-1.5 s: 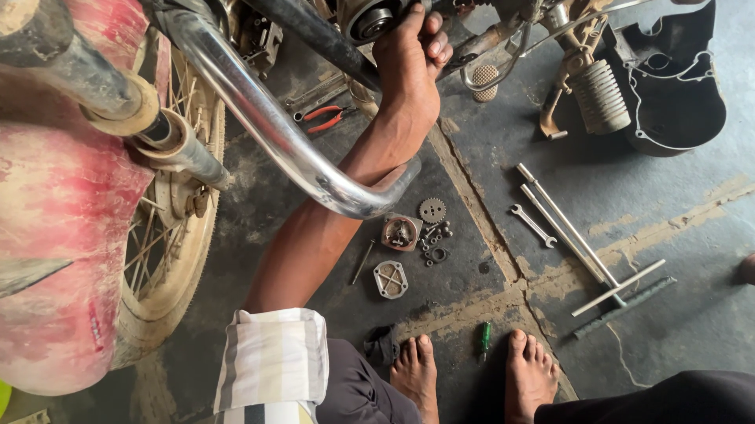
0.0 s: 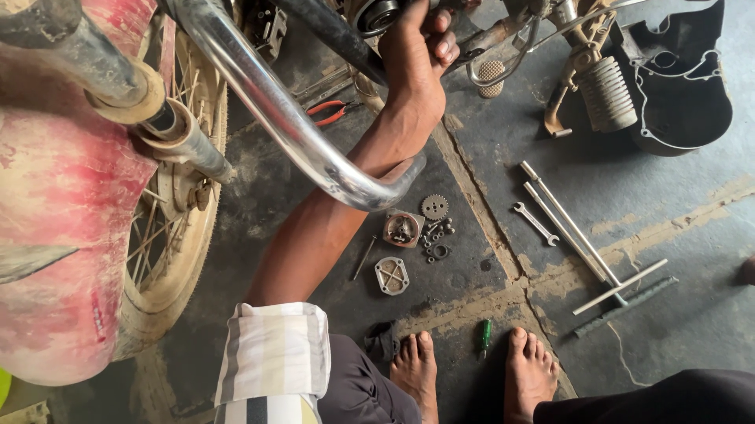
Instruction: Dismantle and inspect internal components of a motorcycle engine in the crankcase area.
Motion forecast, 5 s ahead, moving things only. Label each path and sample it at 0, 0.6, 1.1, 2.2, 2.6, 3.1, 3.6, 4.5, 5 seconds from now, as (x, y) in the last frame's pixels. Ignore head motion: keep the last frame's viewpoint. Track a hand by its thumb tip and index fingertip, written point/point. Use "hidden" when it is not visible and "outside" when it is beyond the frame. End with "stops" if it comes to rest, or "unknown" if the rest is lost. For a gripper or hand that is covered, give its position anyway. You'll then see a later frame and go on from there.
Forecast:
right hand: (516, 336)/(531, 334) (515, 343)/(526, 333) (516, 345)/(525, 332) (516, 338)/(529, 332) (518, 333)/(530, 334) (515, 343)/(523, 331) (515, 336)/(529, 334) (515, 341)/(527, 331) (514, 400)/(524, 387)

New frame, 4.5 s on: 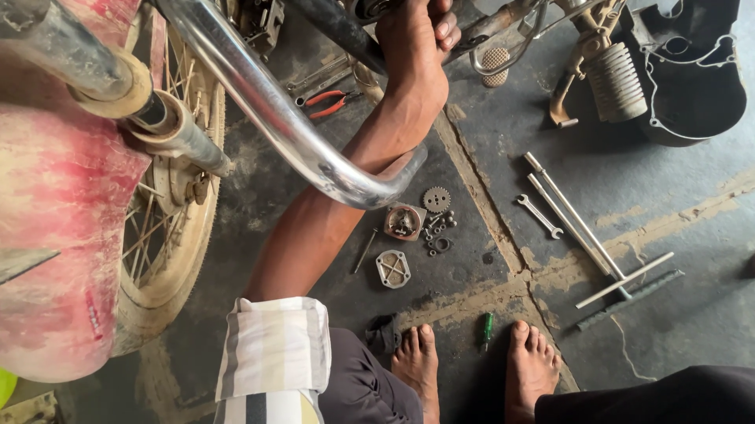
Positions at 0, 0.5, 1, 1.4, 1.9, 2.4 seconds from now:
right hand: (516, 336)/(528, 326) (514, 396)/(525, 382) (517, 396)/(528, 388) (517, 327)/(528, 327) stops

